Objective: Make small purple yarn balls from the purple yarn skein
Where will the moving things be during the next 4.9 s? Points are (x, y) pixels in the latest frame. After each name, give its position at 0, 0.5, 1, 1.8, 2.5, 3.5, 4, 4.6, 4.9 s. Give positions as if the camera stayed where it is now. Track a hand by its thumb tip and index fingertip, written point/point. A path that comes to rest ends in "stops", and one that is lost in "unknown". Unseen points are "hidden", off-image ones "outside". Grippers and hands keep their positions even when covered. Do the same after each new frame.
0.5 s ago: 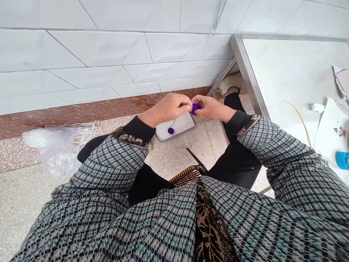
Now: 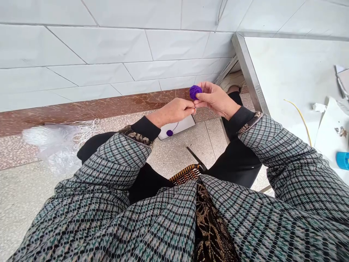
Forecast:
larger purple yarn ball: (195, 92) (200, 85) (197, 90) (196, 107) (192, 115) (193, 92) (193, 92) (194, 89) (189, 111)
left hand: (194, 111)/(193, 116) (189, 109)/(188, 114) (186, 106)/(185, 111) (190, 118)/(190, 122) (184, 103)/(186, 107) (190, 119)/(186, 125) (185, 119)/(181, 125) (188, 118)/(185, 124) (181, 104)/(179, 111)
right hand: (189, 98)/(195, 88) (191, 88)/(198, 85) (189, 93)/(195, 88) (193, 115)/(195, 103) (192, 122)/(192, 111) (187, 97)/(195, 91) (187, 97)/(193, 91) (190, 92)/(197, 88) (187, 118)/(188, 107)

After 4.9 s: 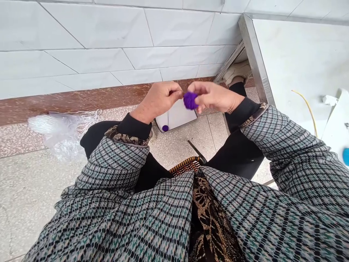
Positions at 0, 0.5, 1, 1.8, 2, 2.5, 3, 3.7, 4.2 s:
larger purple yarn ball: (190, 100) (193, 120) (198, 100) (196, 103) (199, 109) (199, 106) (198, 106) (197, 109) (197, 96)
left hand: (182, 94)/(180, 101) (188, 106)/(186, 113) (196, 123)/(193, 129) (196, 120)/(195, 125) (195, 116)/(193, 123) (195, 120)/(192, 126) (195, 123)/(192, 128) (197, 125)/(194, 130) (194, 122)/(192, 127)
right hand: (187, 108)/(189, 96) (193, 126)/(193, 117) (196, 106)/(202, 96) (194, 110)/(197, 99) (201, 117)/(199, 108) (195, 112)/(200, 101) (193, 111)/(199, 100) (196, 115)/(198, 105) (192, 99)/(199, 93)

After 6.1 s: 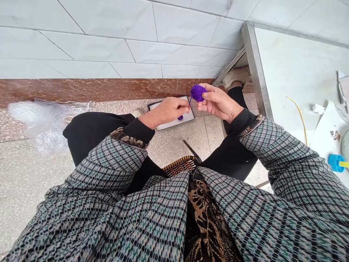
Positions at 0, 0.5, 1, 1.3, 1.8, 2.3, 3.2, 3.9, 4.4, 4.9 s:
larger purple yarn ball: (198, 93) (193, 124) (195, 104) (190, 105) (186, 122) (187, 116) (187, 120) (189, 108) (192, 117) (193, 103)
left hand: (188, 110)/(188, 115) (187, 108)/(187, 113) (192, 117)/(189, 122) (183, 104)/(183, 110) (181, 105)/(179, 111) (185, 108)/(182, 115) (181, 103)/(181, 109) (180, 104)/(181, 109) (186, 112)/(185, 118) (188, 121)/(185, 126)
right hand: (195, 97)/(196, 90) (195, 130)/(190, 122) (190, 110)/(196, 100) (187, 114)/(192, 102) (191, 128)/(186, 117) (190, 122)/(188, 111) (191, 125)/(188, 115) (186, 115)/(190, 103) (192, 122)/(191, 112) (190, 110)/(194, 99)

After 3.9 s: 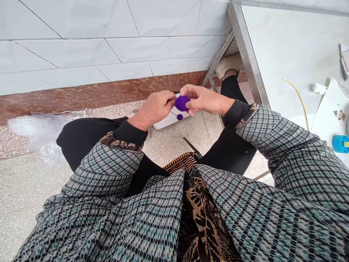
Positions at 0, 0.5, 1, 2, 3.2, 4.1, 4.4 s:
larger purple yarn ball: (182, 103) (188, 112) (186, 98) (186, 89) (182, 95) (186, 92) (184, 112)
left hand: (173, 101)/(175, 105) (180, 108)/(180, 115) (184, 117)/(181, 122) (182, 116)/(180, 121) (180, 112)/(177, 117) (185, 113)/(183, 118) (177, 102)/(177, 107)
right hand: (180, 111)/(182, 98) (189, 118)/(185, 108) (185, 106)/(187, 93) (181, 97)/(189, 87) (182, 102)/(184, 89) (180, 99)/(186, 89) (186, 120)/(183, 108)

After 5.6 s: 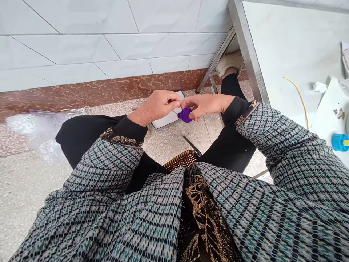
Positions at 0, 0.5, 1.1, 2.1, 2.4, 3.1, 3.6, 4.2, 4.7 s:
larger purple yarn ball: (187, 115) (187, 99) (187, 89) (183, 101) (184, 91) (186, 92) (182, 106) (181, 104) (187, 108)
left hand: (178, 103)/(176, 109) (182, 112)/(181, 117) (184, 117)/(183, 122) (173, 96)/(174, 103) (186, 118)/(182, 123) (186, 117)/(184, 122) (175, 96)/(176, 102) (175, 95)/(176, 101) (181, 106)/(180, 112)
right hand: (188, 122)/(184, 111) (185, 106)/(187, 95) (183, 93)/(188, 84) (182, 110)/(182, 97) (181, 98)/(186, 87) (184, 97)/(185, 86) (183, 116)/(180, 104) (179, 112)/(180, 102) (187, 116)/(186, 103)

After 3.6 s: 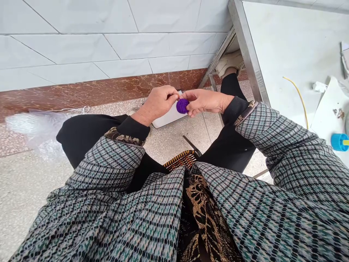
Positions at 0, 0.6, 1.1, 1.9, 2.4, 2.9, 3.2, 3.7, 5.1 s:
larger purple yarn ball: (183, 106) (182, 103) (188, 108) (182, 94) (186, 107) (185, 78) (183, 99) (185, 81) (191, 95)
left hand: (176, 96)/(176, 102) (175, 94)/(176, 100) (182, 106)/(181, 112) (175, 88)/(174, 94) (175, 89)/(176, 95) (185, 105)/(182, 110) (178, 86)/(175, 91) (194, 85)/(182, 90) (188, 93)/(183, 98)
right hand: (183, 115)/(180, 104) (180, 111)/(180, 102) (187, 116)/(186, 103) (180, 104)/(181, 91) (190, 111)/(185, 104) (182, 80)/(187, 75) (181, 105)/(184, 96) (182, 79)/(188, 80) (191, 98)/(191, 90)

